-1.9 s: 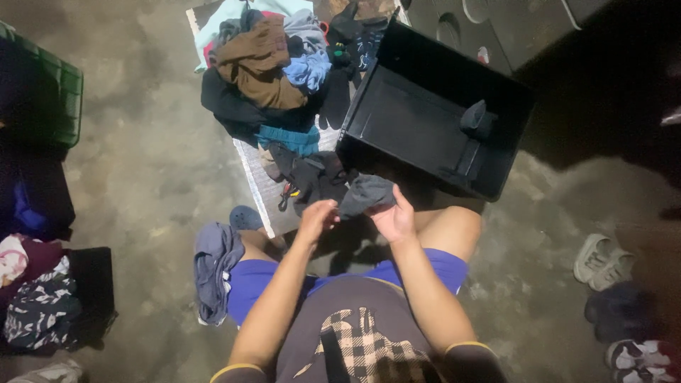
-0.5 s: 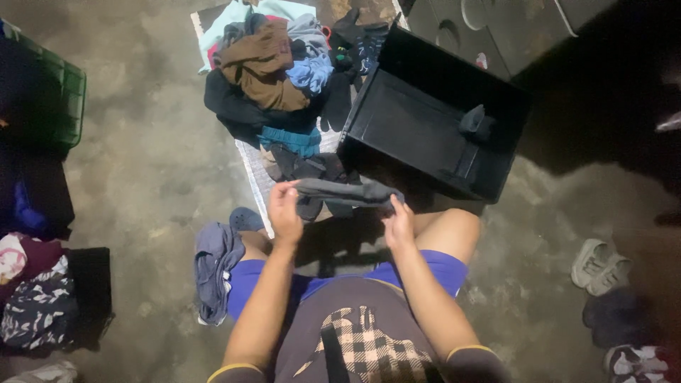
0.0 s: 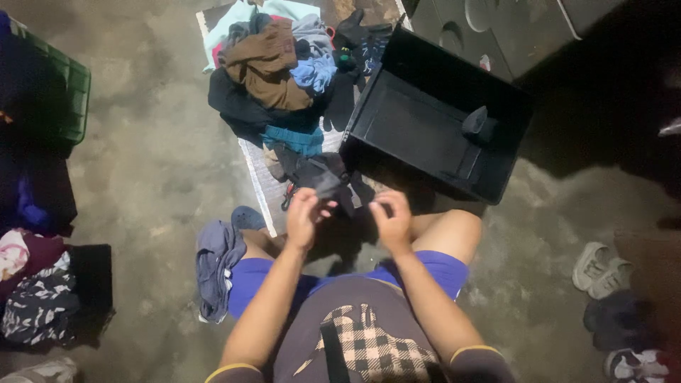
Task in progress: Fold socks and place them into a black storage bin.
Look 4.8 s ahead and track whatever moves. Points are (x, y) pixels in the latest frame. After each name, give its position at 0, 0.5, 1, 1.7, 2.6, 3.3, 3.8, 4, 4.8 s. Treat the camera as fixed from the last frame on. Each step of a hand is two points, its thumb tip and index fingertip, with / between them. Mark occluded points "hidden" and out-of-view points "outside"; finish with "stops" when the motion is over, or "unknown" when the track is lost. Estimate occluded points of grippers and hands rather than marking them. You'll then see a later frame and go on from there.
gray sock: (325, 185) (346, 212) (349, 209) (342, 211) (380, 188) stops
gray sock: hidden hidden hidden hidden (324, 182) (334, 190) (337, 191) (328, 200) (331, 205)
left hand: (313, 197)/(317, 193) (341, 215)/(341, 215) (344, 216)/(342, 215) (322, 208)/(324, 208) (310, 187)/(306, 181) (315, 192)/(316, 185) (323, 190)/(318, 196) (311, 194)/(307, 184) (314, 204)/(316, 194)
right hand: (378, 202)/(384, 199) (356, 214)/(356, 211) (360, 211)/(355, 213) (363, 207)/(360, 210) (344, 207)/(346, 189) (351, 183)/(343, 178) (350, 202)/(356, 197) (333, 217)/(335, 212) (334, 217)/(341, 210)

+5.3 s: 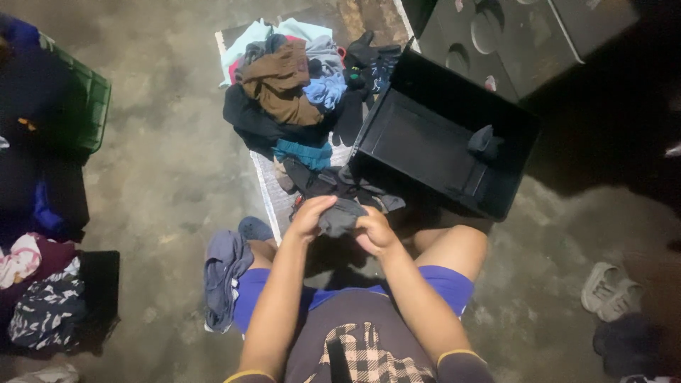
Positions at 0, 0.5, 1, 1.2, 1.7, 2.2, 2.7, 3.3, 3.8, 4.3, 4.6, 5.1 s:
gray sock: (340, 218) (364, 206) (354, 205) (339, 204) (337, 220) (349, 205) (342, 214) (325, 216) (275, 191) (287, 195) stops
gray sock: (302, 177) (302, 177) (302, 177) (302, 177) (302, 177) (302, 177) (302, 177) (302, 177) (302, 177) (296, 172) (324, 179) (343, 208)
left hand: (333, 198)/(340, 202) (318, 199)/(325, 199) (324, 203)/(328, 198) (295, 192)/(301, 195) (314, 203)/(315, 210) (332, 209)/(336, 219) (337, 212)/(342, 213) (319, 211)/(319, 210) (308, 206)/(302, 198) (320, 180)/(313, 180) (323, 190)/(324, 183) (329, 221)/(323, 222)
right hand: (352, 223)/(340, 208) (381, 219)/(359, 197) (370, 210)/(358, 199) (378, 203)/(367, 200) (366, 217)/(366, 225) (360, 216)/(380, 212) (338, 234)/(341, 215) (358, 213)/(348, 214) (374, 210)/(383, 192) (360, 219)/(369, 199) (345, 213)/(348, 199) (352, 222)/(348, 219)

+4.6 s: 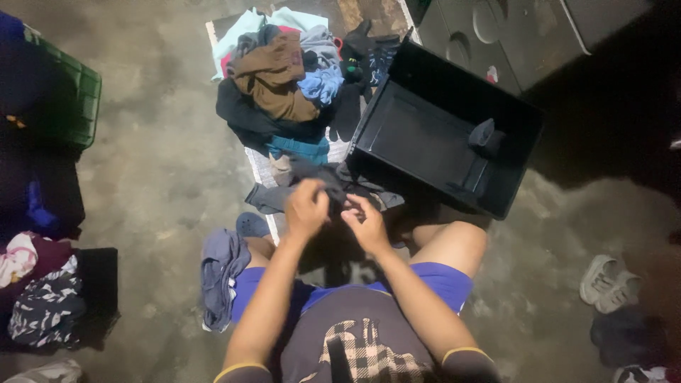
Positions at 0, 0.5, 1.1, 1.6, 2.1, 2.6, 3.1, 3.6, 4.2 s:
gray sock: (321, 183) (342, 210) (345, 224) (343, 228) (341, 220) (347, 226) (355, 225) (352, 218) (335, 209)
left hand: (321, 191)/(323, 183) (328, 220)/(322, 222) (336, 226)/(333, 223) (330, 230)/(332, 221) (327, 215)/(324, 211) (338, 221)/(341, 219) (350, 209)/(357, 211) (325, 201)/(327, 200) (283, 191)/(283, 190)
right hand: (344, 213)/(348, 198) (351, 222)/(347, 218) (353, 223)/(355, 215) (349, 229)/(354, 219) (341, 225)/(342, 219) (361, 215)/(358, 201) (368, 232)/(351, 209) (371, 226)/(350, 209) (387, 205)/(383, 207)

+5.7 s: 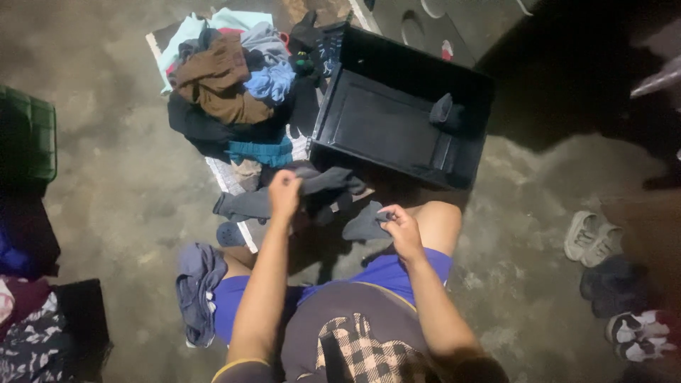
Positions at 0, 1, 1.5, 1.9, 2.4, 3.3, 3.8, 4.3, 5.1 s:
gray sock: (366, 223) (317, 195) (315, 196) (310, 200) (299, 197) (308, 179) (295, 215) (309, 207) (311, 215)
gray sock: (325, 181) (312, 194) (312, 194) (309, 198) (300, 196) (308, 181) (297, 214) (311, 206) (313, 214)
left hand: (298, 179)/(295, 179) (304, 201)/(299, 186) (305, 200)/(299, 194) (295, 197)/(291, 194) (307, 219)/(302, 202) (267, 197)/(267, 196) (283, 204)/(288, 200) (298, 209)/(297, 199) (303, 207)/(302, 209)
right hand: (383, 225)/(380, 214) (326, 200)/(329, 187) (330, 194)/(332, 189) (323, 192)/(332, 181) (314, 199)/(312, 187) (346, 159)/(355, 148) (314, 224)/(308, 193) (311, 221)/(305, 213) (313, 218)/(305, 206)

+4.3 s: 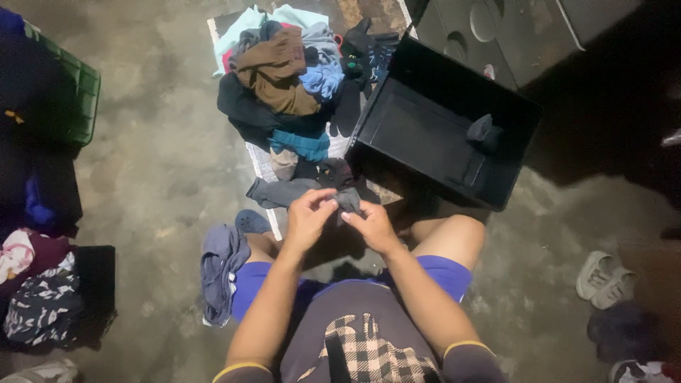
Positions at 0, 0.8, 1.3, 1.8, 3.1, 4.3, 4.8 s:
gray sock: (347, 202) (348, 210) (351, 206) (350, 206) (343, 199) (349, 213) (350, 228)
gray sock: (347, 202) (348, 210) (351, 206) (350, 206) (343, 199) (349, 213) (350, 228)
left hand: (334, 203)/(334, 193) (339, 203)/(337, 204) (341, 210)/(346, 203) (344, 208)/(341, 206) (339, 205)/(340, 201) (343, 220)/(341, 199) (337, 214)/(344, 210)
right hand: (345, 217)/(339, 208) (348, 214)/(340, 201) (359, 199)/(349, 194) (355, 207)/(344, 207) (349, 206)/(340, 198) (353, 217)/(348, 207) (352, 221)/(343, 201)

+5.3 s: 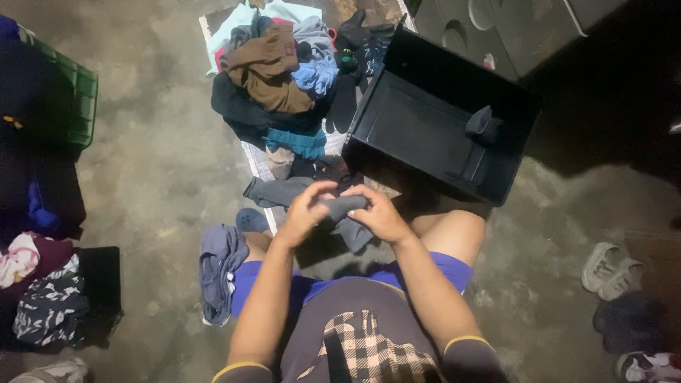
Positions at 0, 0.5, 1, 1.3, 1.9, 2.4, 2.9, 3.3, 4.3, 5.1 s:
gray sock: (348, 217) (342, 209) (350, 205) (341, 205) (345, 201) (343, 199) (351, 196) (341, 195) (338, 199) (345, 206)
gray sock: (348, 217) (342, 209) (350, 205) (341, 205) (345, 201) (343, 199) (351, 196) (341, 195) (338, 199) (345, 206)
left hand: (329, 212)/(336, 187) (331, 207)/(335, 189) (334, 220)/(339, 209) (336, 211)/(334, 188) (329, 203)/(328, 181) (339, 206)/(335, 201) (341, 208)/(342, 204) (326, 197)/(330, 194) (317, 207)/(324, 188) (331, 212)/(341, 221)

